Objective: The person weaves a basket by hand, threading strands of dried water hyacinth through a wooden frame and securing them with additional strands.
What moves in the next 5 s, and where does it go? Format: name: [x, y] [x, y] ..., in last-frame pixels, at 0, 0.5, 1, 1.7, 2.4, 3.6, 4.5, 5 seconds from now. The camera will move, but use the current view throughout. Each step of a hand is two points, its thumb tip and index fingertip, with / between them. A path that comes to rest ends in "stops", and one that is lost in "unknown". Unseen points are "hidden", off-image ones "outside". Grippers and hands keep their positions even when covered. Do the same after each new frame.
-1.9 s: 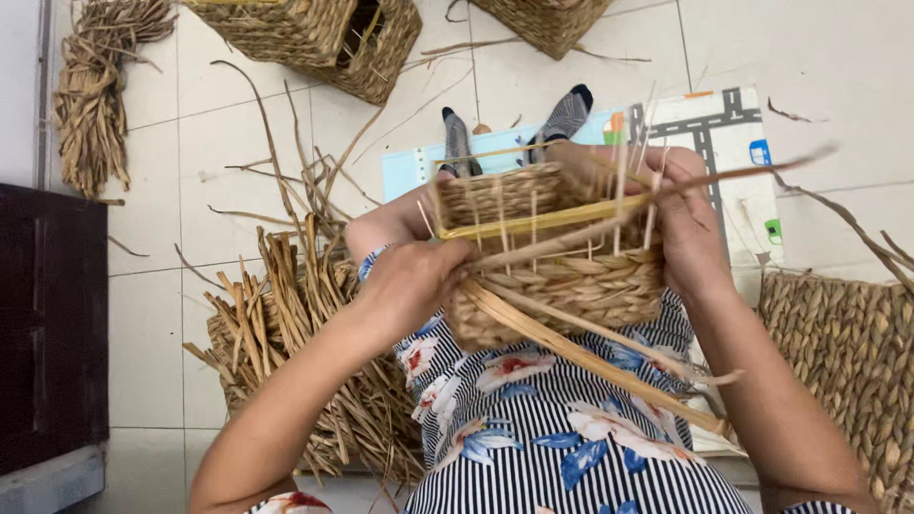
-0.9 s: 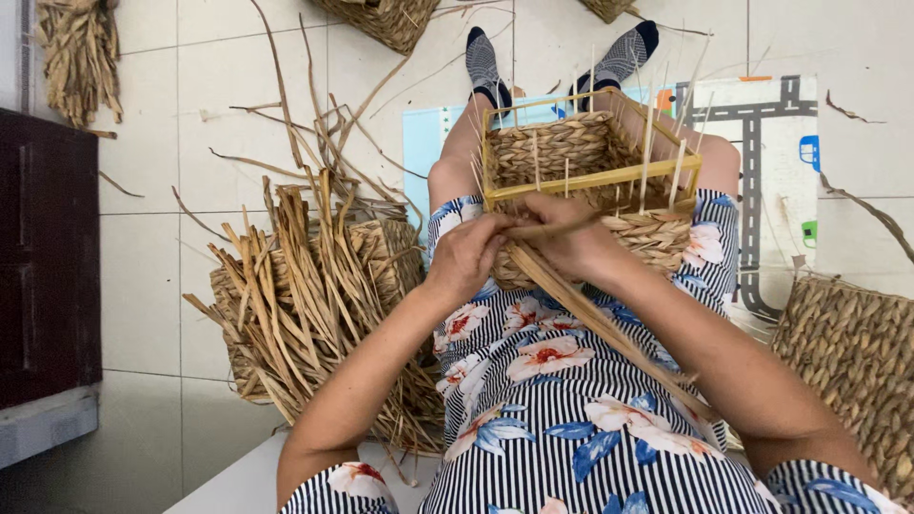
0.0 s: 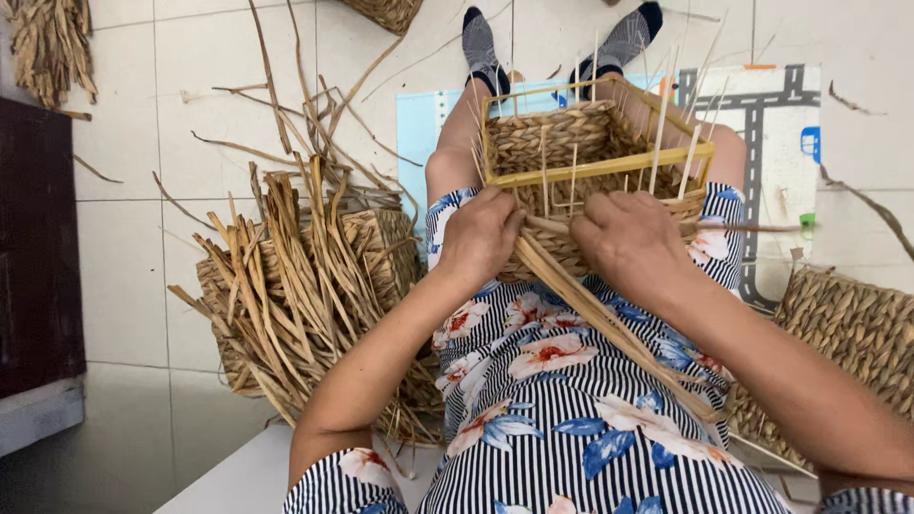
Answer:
wide dried water hyacinth strand: [617, 328] [538, 265] [695, 138] [680, 116] [722, 193] [726, 241] [762, 239] [734, 275]
left hand: [523, 212]/[516, 211] [525, 236]/[529, 225] [529, 227]/[531, 215] [529, 227]/[527, 212] [532, 226]/[530, 214] [543, 208]/[548, 193] [562, 224]/[551, 213] [556, 219]/[555, 209]
right hand: [585, 238]/[586, 231] [548, 309]/[562, 278] [602, 191]/[600, 179] [583, 228]/[576, 211] [557, 222]/[545, 216] [607, 237]/[612, 224] [634, 182]/[631, 170] [569, 215]/[564, 219]

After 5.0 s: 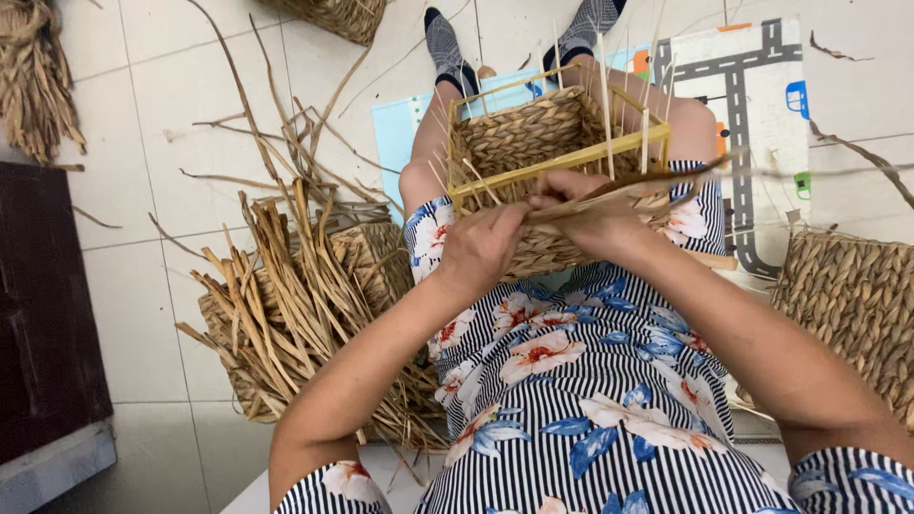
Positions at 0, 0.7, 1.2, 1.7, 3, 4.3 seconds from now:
wide dried water hyacinth strand: [707, 260] [562, 247] [552, 238] [686, 91] [596, 347] [686, 295]
left hand: [528, 219]/[526, 208] [531, 214]/[531, 205] [540, 205]/[541, 184] [551, 205]/[548, 195] [488, 63]/[489, 54] [533, 224]/[537, 221]
right hand: [543, 212]/[539, 216] [562, 221]/[565, 205] [570, 256]/[577, 233] [575, 219]/[575, 195] [559, 242]/[556, 216] [553, 254]/[551, 228]

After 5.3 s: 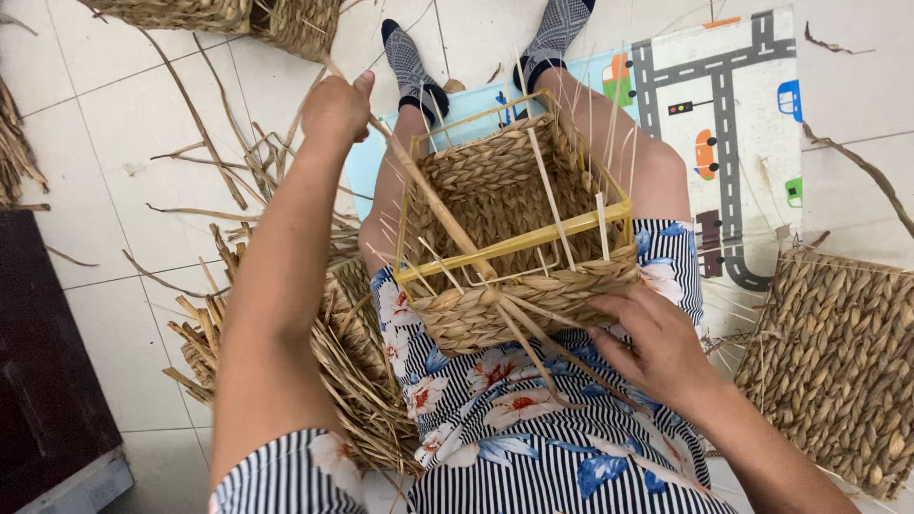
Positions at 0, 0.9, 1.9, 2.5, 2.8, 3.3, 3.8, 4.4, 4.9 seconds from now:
partly woven basket with yellow frame: [514, 228] [512, 231] [501, 253] [507, 239] [503, 231] [498, 240] [501, 232] [491, 235] [487, 236]
wide dried water hyacinth strand: [421, 183] [577, 178] [586, 215] [654, 281] [594, 256] [710, 266] [634, 276] [558, 286] [561, 289]
left hand: [392, 89]/[375, 124] [550, 247]/[557, 255] [434, 287]/[430, 274] [510, 277]/[523, 262] [528, 248]/[529, 242] [531, 263]/[537, 243] [514, 282]/[518, 267] [526, 263]/[525, 253] [520, 248]/[519, 233]
right hand: [589, 334]/[593, 300] [582, 282]/[576, 240] [493, 297]/[486, 274] [787, 310]/[802, 307] [635, 273]/[643, 258] [574, 249]/[561, 231] [532, 255]/[541, 246] [570, 262]/[564, 233] [578, 281]/[581, 261]

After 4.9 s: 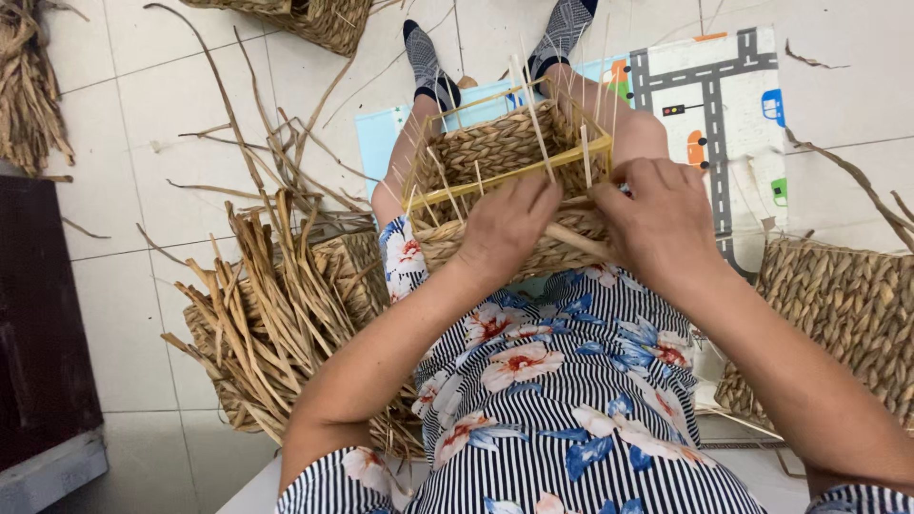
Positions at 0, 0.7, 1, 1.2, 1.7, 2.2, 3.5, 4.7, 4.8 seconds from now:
partly woven basket with yellow frame: [511, 188] [510, 187] [507, 189] [508, 186] [508, 188] [506, 196] [542, 195] [538, 187] [540, 186]
wide dried water hyacinth strand: [577, 240] [652, 174] [661, 146] [660, 166] [606, 203] hidden [473, 321] [394, 359] [394, 359]
left hand: [540, 202]/[541, 186] [545, 209]/[546, 205] [541, 203]/[542, 199] [549, 200]/[555, 192] [556, 194]/[547, 183] [580, 211]/[582, 195] [617, 207]/[621, 202] [287, 365]/[289, 358] [287, 359]/[288, 357]
right hand: [593, 231]/[597, 212] [569, 206]/[565, 195] [581, 199]/[568, 215] [609, 221]/[590, 209] [611, 214]/[613, 202] [612, 210]/[609, 195] [640, 216]/[651, 217] [658, 228]/[666, 222] [662, 229]/[670, 223]

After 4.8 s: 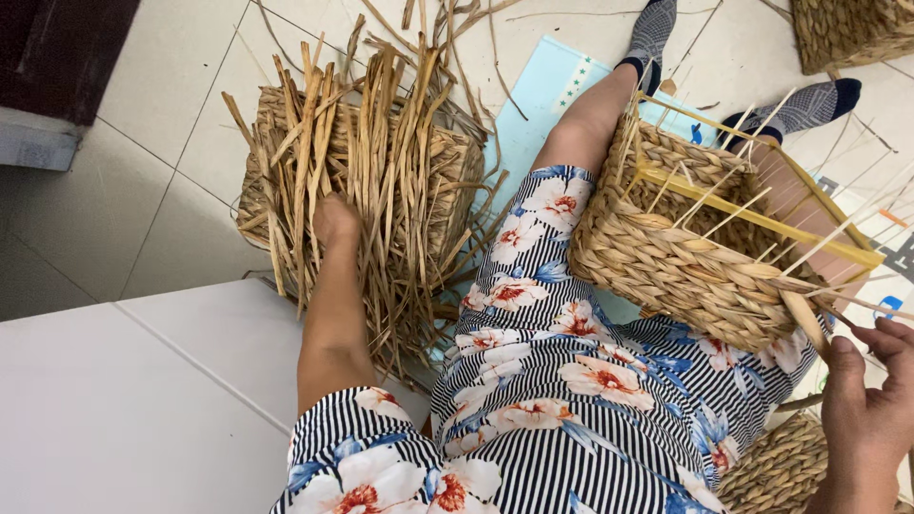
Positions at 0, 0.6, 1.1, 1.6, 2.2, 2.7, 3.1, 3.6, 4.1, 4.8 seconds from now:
partly woven basket with yellow frame: [714, 228] [732, 225] [732, 225] [732, 225] [730, 224] [733, 214] [725, 213] [730, 213] [714, 211] [716, 214]
wide dried water hyacinth strand: [807, 326] [807, 326] [807, 326] [807, 326] outside outside outside outside hidden hidden
long dried water hyacinth strand: hidden [427, 178] [665, 246] [899, 365] [852, 301] [848, 298] [864, 277] [843, 310] [839, 310] [859, 329]
left hand: [345, 211]/[346, 209] [513, 196]/[517, 196] [511, 157]/[515, 149] [712, 279]/[709, 270] [811, 287]/[808, 280] [813, 272]/[812, 257] [832, 289]/[822, 269] [801, 284]/[817, 277] [801, 283]/[814, 260] [805, 266]/[809, 264]
right hand: [841, 349]/[854, 350] [721, 329]/[750, 302] [843, 365]/[844, 352] [832, 366]/[855, 341] [870, 313]/[879, 304] [839, 318]/[862, 313] [890, 287]/[910, 290] [877, 271]/[876, 262] [845, 261]/[843, 252] [873, 261]/[885, 239]

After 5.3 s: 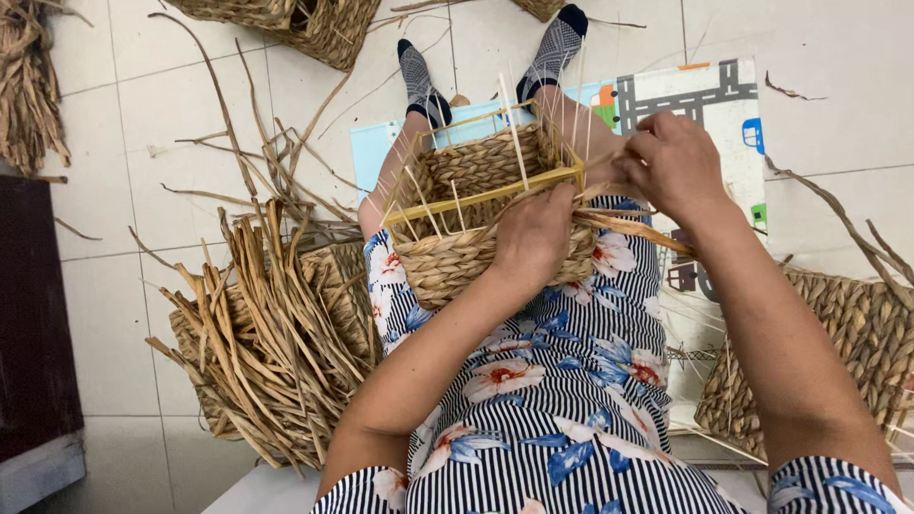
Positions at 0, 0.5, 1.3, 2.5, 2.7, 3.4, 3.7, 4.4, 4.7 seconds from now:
partly woven basket with yellow frame: [490, 207] [496, 196] [497, 210] [543, 226] [538, 209] [556, 200] [559, 204] stops
long dried water hyacinth strand: [646, 233] [685, 240] [801, 160] [613, 193] [659, 156] [657, 209] [649, 166] [611, 220] [617, 225]
left hand: [564, 208]/[566, 205] [596, 183]/[601, 174] [583, 201]/[585, 196] [403, 261]/[407, 257] [402, 248]/[405, 247] [424, 245]/[422, 239] [432, 250]/[428, 245] [437, 243]/[436, 236] [442, 255]/[438, 246]
right hand: [647, 147]/[649, 141] [842, 106]/[816, 116] [618, 196]/[636, 181] [676, 185]/[677, 169] [648, 189]/[666, 166] [483, 268]/[479, 267] [486, 246]/[488, 234] [462, 267]/[450, 248] [461, 254]/[456, 244]

